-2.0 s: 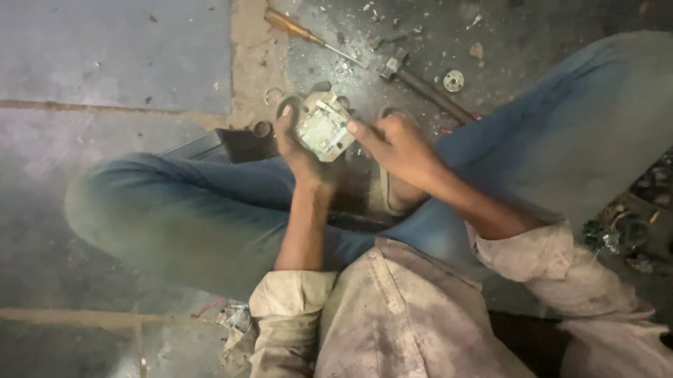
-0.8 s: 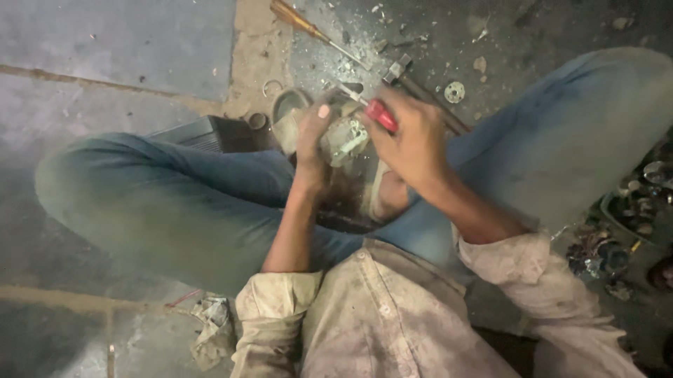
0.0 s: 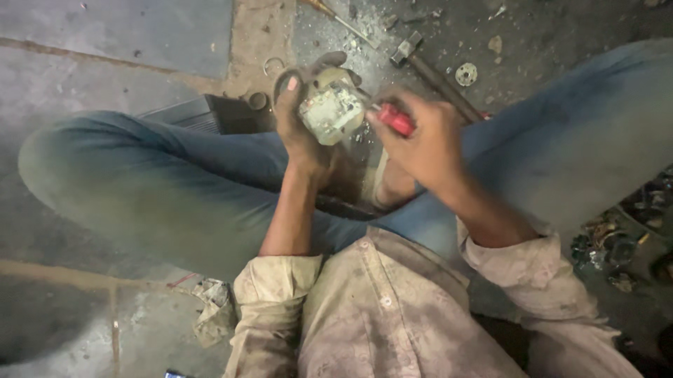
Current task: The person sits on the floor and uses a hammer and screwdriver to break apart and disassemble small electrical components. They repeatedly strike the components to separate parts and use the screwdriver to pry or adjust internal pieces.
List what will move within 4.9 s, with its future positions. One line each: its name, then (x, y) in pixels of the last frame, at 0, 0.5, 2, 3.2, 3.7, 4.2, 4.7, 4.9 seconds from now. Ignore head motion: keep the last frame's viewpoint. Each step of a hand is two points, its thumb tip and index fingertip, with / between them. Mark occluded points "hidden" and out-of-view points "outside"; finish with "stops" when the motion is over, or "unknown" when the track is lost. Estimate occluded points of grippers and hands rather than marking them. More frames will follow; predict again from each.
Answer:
finned metal electrical component: (331, 108) (349, 114) (326, 101) (336, 103) (352, 99) (358, 101) (304, 94) (317, 97)
red-handled screwdriver: (383, 111) (368, 127) (361, 118) (361, 122) (381, 127) (386, 133) (379, 131) (378, 131)
left hand: (294, 82)/(335, 61) (321, 87)/(361, 70) (284, 84)/(320, 61) (302, 86)/(334, 61) (346, 108)/(359, 69) (348, 117)/(364, 75) (251, 86)/(281, 62) (273, 88)/(310, 65)
right hand: (370, 116)/(379, 98) (364, 131)/(366, 101) (357, 125)/(367, 120) (362, 122)/(371, 129) (356, 120)/(366, 126) (359, 124)/(368, 134) (349, 128)/(373, 127) (343, 145)/(374, 128)

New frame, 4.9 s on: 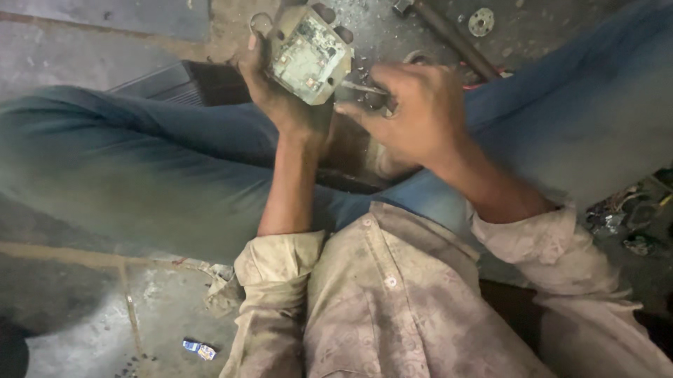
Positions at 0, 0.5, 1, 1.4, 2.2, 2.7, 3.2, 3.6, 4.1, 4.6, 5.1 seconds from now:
finned metal electrical component: (308, 55) (355, 65) (359, 59) (359, 57) (307, 53) (316, 52) (346, 35) (349, 47) outside outside (120, 1)
red-handled screwdriver: (381, 93) (376, 82) (377, 81) (380, 86) (366, 116) (390, 80) (565, 10) (522, 152) outside hidden hidden
left hand: (254, 45)/(297, 14) (324, 60)/(345, 18) (333, 61)/(354, 18) (336, 68)/(354, 23) (249, 44)/(291, 13) (254, 39)/(293, 13) (334, 23)/(326, 27) (337, 50)/(321, 44) outside (102, 31)/outside (97, 64)/(113, 52)
right hand: (340, 112)/(376, 89) (355, 84)/(381, 84) (352, 80)/(382, 88) (356, 79)/(373, 88) (344, 118)/(365, 111) (369, 74)/(381, 64) (499, 38)/(476, 47) (533, 117)/(504, 161) outside outside (576, 70)/(550, 90)

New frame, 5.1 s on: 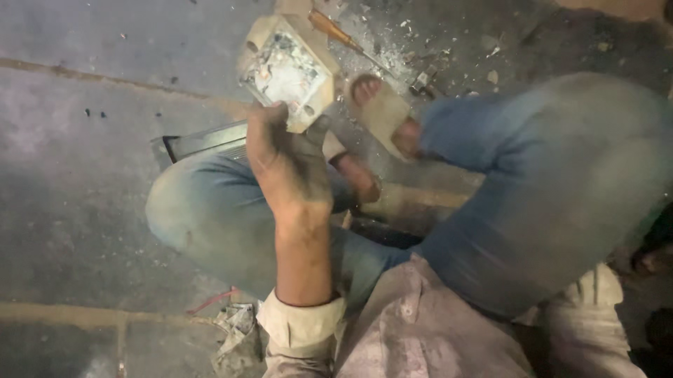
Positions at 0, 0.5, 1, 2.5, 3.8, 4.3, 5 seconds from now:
finned metal electrical component: (288, 73) (308, 72) (306, 63) (377, 93) stops
red-handled screwdriver: hidden hidden hidden (419, 111) (353, 115) (352, 118) (357, 123)
hammer: (425, 87) (425, 87) (425, 87) (425, 87) (428, 117) stops
left hand: (268, 111)/(274, 104) (291, 101)/(294, 88) (290, 94)/(293, 76) (365, 120)/(354, 117) (355, 119)/(345, 112) (356, 123)/(336, 112) (361, 126)/(334, 111)
right hand: (543, 137)/(525, 151) (533, 128)/(517, 142) (537, 155)/(523, 167) (429, 85)/(426, 88) (432, 126)/(449, 113) (429, 131)/(446, 113) (430, 131)/(445, 114)

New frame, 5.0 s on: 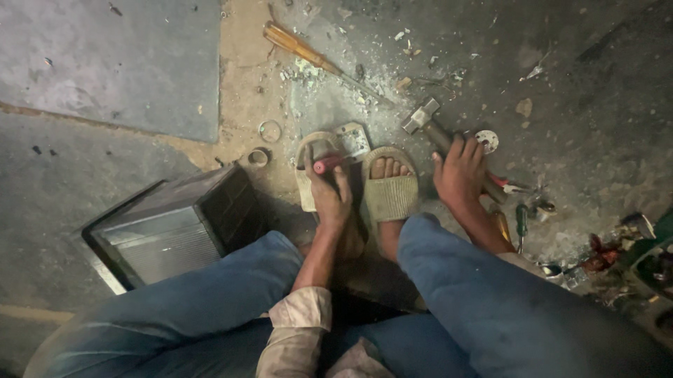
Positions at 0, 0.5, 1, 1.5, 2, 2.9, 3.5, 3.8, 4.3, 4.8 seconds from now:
red-handled screwdriver: (333, 163) (327, 161) (334, 160) (344, 154) (352, 149) (345, 156) (344, 149) (345, 147) (347, 148) (349, 151)
hammer: (439, 135) (438, 136) (438, 136) (389, 151) (387, 185) (404, 152) (410, 154) stops
left hand: (338, 166)/(304, 148) (336, 162)/(320, 149) (345, 165)/(339, 159) (353, 161)/(346, 153) (356, 157)/(352, 143) (352, 159)/(349, 151) (355, 156)/(344, 143) (358, 157)/(347, 143) (359, 156)/(350, 141) (360, 158)/(355, 145)
right hand: (434, 157)/(458, 137) (434, 157)/(458, 136) (439, 153)/(459, 140) (399, 178)/(413, 144) (388, 211)/(401, 162) (406, 177)/(419, 158) (413, 179)/(426, 164) (416, 180)/(428, 171) (418, 178)/(434, 163) (419, 180)/(433, 172)

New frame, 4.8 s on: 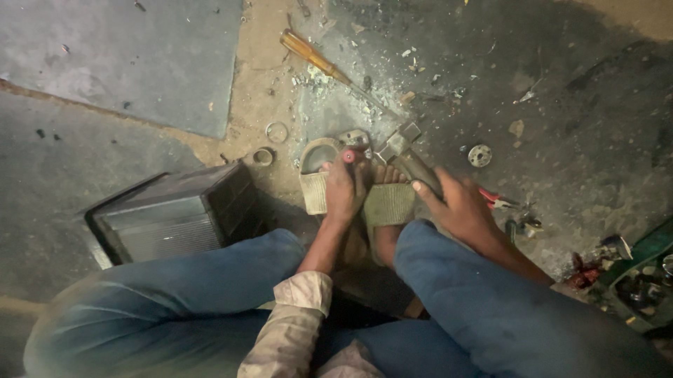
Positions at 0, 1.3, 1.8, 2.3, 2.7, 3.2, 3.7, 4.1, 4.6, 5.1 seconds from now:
finned metal electrical component: (354, 142) (354, 142) (354, 142) (354, 142) (354, 142) (354, 142) (354, 142) (354, 142) (354, 142) (360, 112)
red-handled screwdriver: (351, 156) (362, 161) (374, 158) (376, 159) (382, 156) (382, 157) (382, 157) (382, 157) (381, 152) (407, 131)
hammer: (413, 163) (413, 166) (463, 212) (472, 219) (559, 220) (470, 210) (408, 174) (446, 193) (442, 166) (460, 182)
left hand: (361, 163)/(357, 152) (367, 164)/(364, 152) (375, 168)/(371, 149) (377, 165)/(373, 151) (381, 164)/(379, 149) (382, 163)/(380, 154) (380, 164)/(380, 149) (379, 167)/(377, 150) (378, 165)/(374, 143) (348, 119)/(329, 90)
right hand: (417, 187)/(430, 181) (419, 189)/(432, 179) (436, 211)/(433, 186) (423, 200)/(436, 175) (425, 203)/(437, 176) (422, 196)/(436, 173) (418, 192)/(436, 178) (428, 190)/(441, 171) (426, 146)/(440, 131) (403, 144)/(397, 111)

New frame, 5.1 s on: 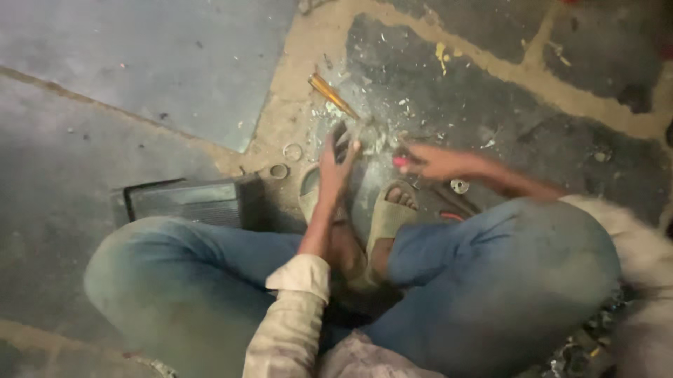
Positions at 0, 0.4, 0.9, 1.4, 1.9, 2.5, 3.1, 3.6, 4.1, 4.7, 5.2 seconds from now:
finned metal electrical component: (368, 138) (319, 203) (317, 267) (337, 274) (334, 275) (344, 238) (355, 232) (342, 226) (343, 219) (352, 236) (351, 235)
red-handled screwdriver: (401, 161) (378, 218) (373, 263) (393, 272) (391, 277) (395, 266) (402, 262) (411, 252) (408, 256) (404, 261) (403, 262)
left hand: (358, 143)/(342, 122) (295, 198)/(315, 134) (294, 237)/(324, 246) (315, 230)/(346, 245) (301, 235)/(348, 240) (352, 244)/(355, 205) (333, 207)/(353, 202) (313, 207)/(344, 190) (331, 226)/(351, 183) (346, 244)/(364, 200) (343, 237)/(363, 197)
right hand: (397, 169)/(392, 146) (398, 237)/(376, 199) (371, 268)/(367, 262) (394, 289)/(409, 270) (386, 293)/(409, 277) (395, 282)/(409, 270) (401, 275)/(403, 258) (411, 270)/(414, 245) (409, 273)/(414, 249) (402, 277)/(407, 261) (401, 277)/(407, 259)

